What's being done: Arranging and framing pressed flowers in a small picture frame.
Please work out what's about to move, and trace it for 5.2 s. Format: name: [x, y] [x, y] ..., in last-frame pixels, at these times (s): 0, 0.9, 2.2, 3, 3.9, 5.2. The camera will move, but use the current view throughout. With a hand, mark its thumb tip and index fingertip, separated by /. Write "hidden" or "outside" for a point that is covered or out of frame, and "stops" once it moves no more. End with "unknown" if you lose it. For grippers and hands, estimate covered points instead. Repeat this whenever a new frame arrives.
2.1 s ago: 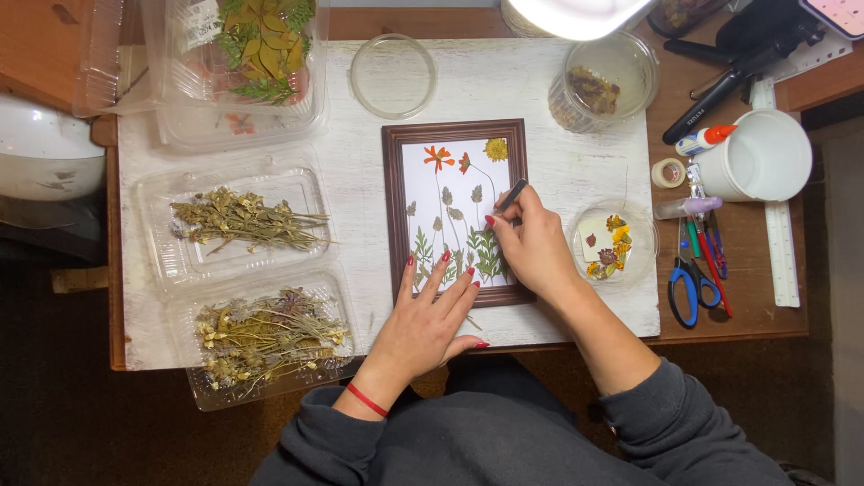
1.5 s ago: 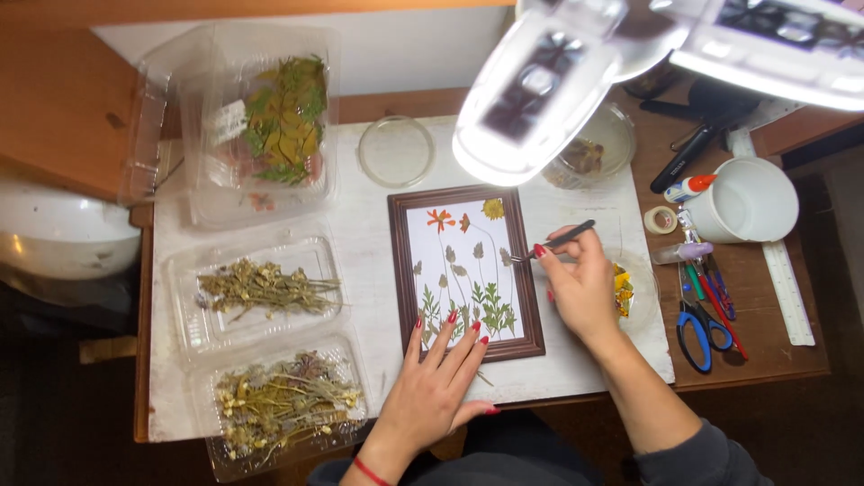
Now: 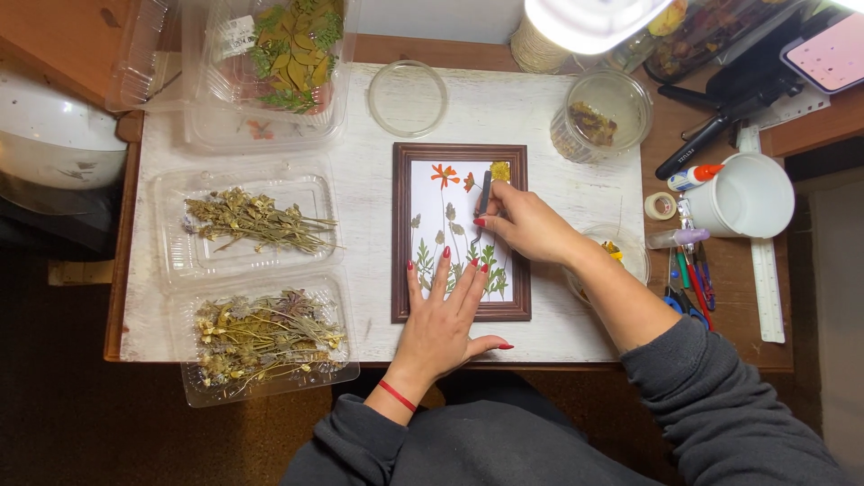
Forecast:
metal tweezers: [483, 203] [493, 223] [493, 229] [491, 195] [519, 196] [542, 206]
small green leaf sprig: [474, 252] [484, 268] [482, 273] [472, 245] [492, 251] [509, 254]
left hand: [507, 349]/[480, 268] [489, 372]/[467, 308] [494, 378]/[474, 312] [491, 375]/[471, 312] [500, 367]/[475, 294] [515, 364]/[482, 272]
right hand: [481, 220]/[492, 212] [488, 243]/[497, 240] [488, 252]/[495, 248] [486, 215]/[494, 209] [515, 216]/[518, 209] [534, 226]/[535, 218]

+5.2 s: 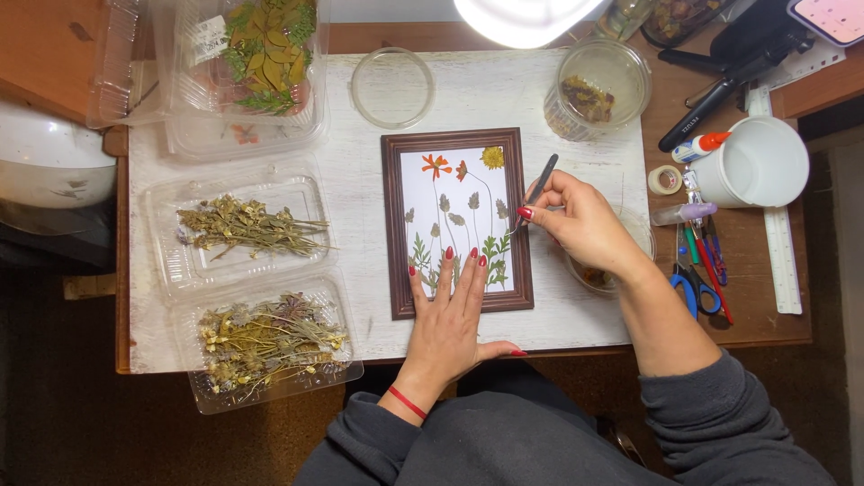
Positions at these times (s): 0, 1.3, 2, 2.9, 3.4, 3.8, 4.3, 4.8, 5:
metal tweezers: [536, 190] [538, 197] [568, 173] [498, 172] [478, 176] [474, 175] [470, 176] [470, 181] [475, 175]
small green leaf sprig: [504, 243] [507, 248] [527, 217] [477, 227] [466, 233] stops
left hand: [516, 354]/[477, 263] [514, 376]/[487, 297] [454, 423]/[439, 390] [385, 422]/[375, 398] [394, 429]/[385, 403] [394, 433]/[384, 407] stops
right hand: [528, 212]/[529, 204] [533, 217]/[534, 207] [559, 189]/[563, 183] [497, 190]/[502, 187] [480, 193]/[487, 191] stops

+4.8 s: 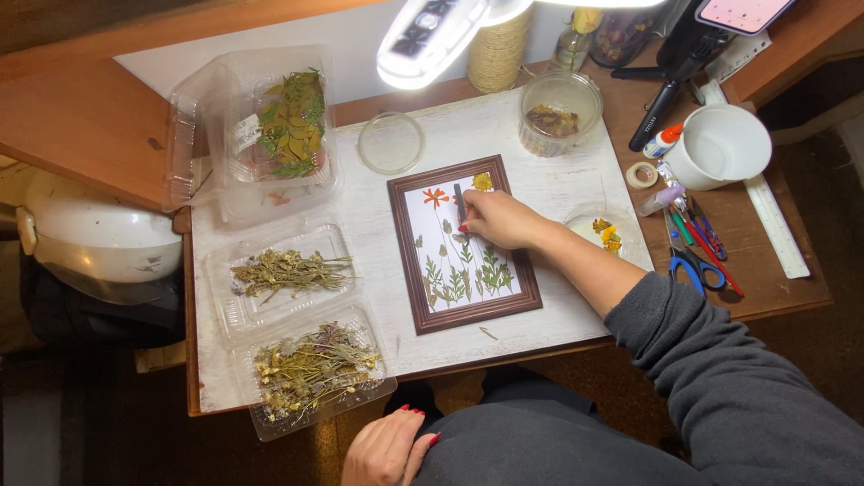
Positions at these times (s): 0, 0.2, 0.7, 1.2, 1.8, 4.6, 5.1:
metal tweezers: [460, 212] [464, 207] [344, 94] [314, 80] [580, 237] [531, 195] [459, 192]
left hand: [432, 436]/[418, 414] [431, 438]/[416, 417] [415, 428]/[399, 411] [373, 424]/[358, 412] [388, 409]/[376, 395] unknown
right hand: [463, 226]/[472, 218] [467, 223]/[473, 214] [339, 118]/[352, 115] [313, 93]/[321, 77] [580, 240]/[573, 244] [534, 211]/[544, 213] [460, 204]/[463, 199]

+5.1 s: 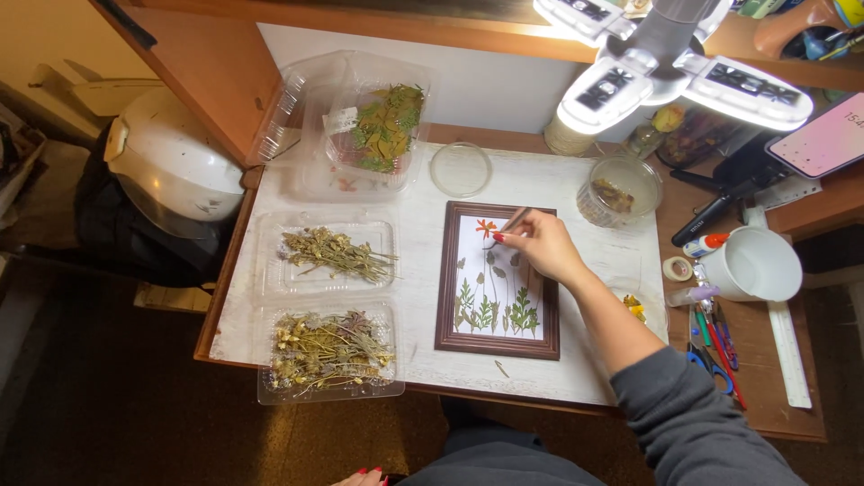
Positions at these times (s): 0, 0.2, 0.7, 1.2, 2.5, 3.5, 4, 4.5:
metal tweezers: [506, 228] [539, 210] [577, 248] [573, 261] hidden hidden hidden [517, 162]
right hand: [503, 239]/[507, 235] [535, 227]/[539, 222] [573, 263]/[588, 265] [571, 277]/[583, 271] outside outside unknown

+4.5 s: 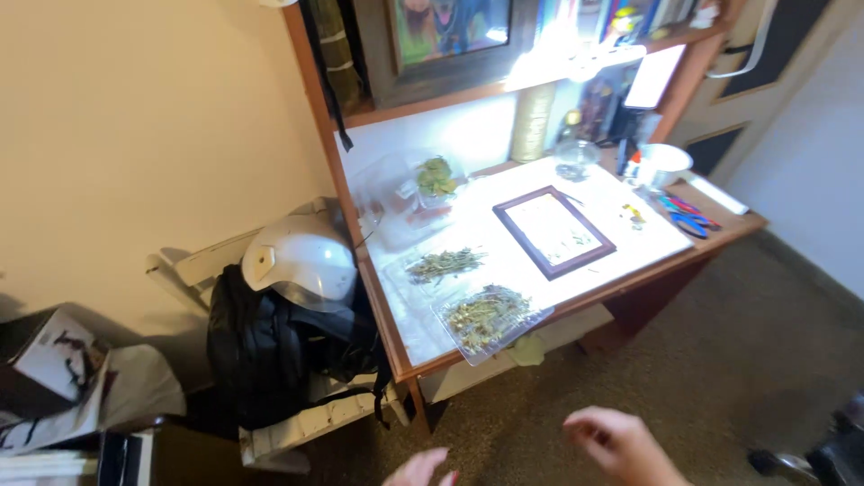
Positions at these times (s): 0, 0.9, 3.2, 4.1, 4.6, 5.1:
clear clamshell box of green leaves: [432, 180] [456, 194] [396, 221] [413, 201] stops
clear clamshell box of orange flowers: [419, 216] [419, 216] [564, 268] [448, 272] [485, 296] [525, 275]
right hand: [573, 436]/[562, 422] [495, 216]/[485, 206] [627, 291]/[617, 286] [522, 260]/[518, 232] [565, 264]/[545, 237] [601, 264]/[575, 231]

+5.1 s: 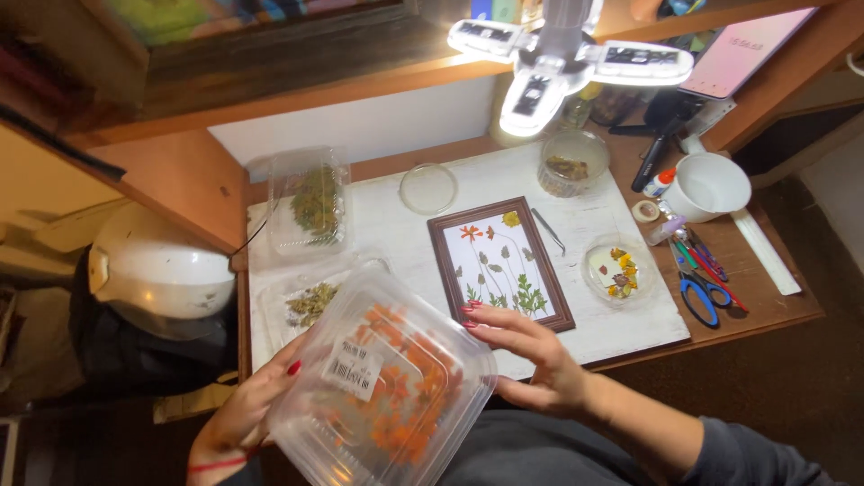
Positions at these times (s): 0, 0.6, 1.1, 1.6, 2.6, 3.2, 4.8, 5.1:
clear clamshell box of orange flowers: [382, 381] [358, 421] [371, 389] [375, 384] [400, 379] [419, 383] [394, 397] hidden
left hand: [295, 371]/[317, 328] [249, 452]/[295, 385] unknown
right hand: [498, 380]/[473, 328] [497, 406]/[460, 359] [484, 435]/[466, 383] [504, 431]/[486, 365] [522, 404]/[485, 318] [548, 347]/[530, 315] [619, 240]/[622, 230] [593, 227]/[597, 222]

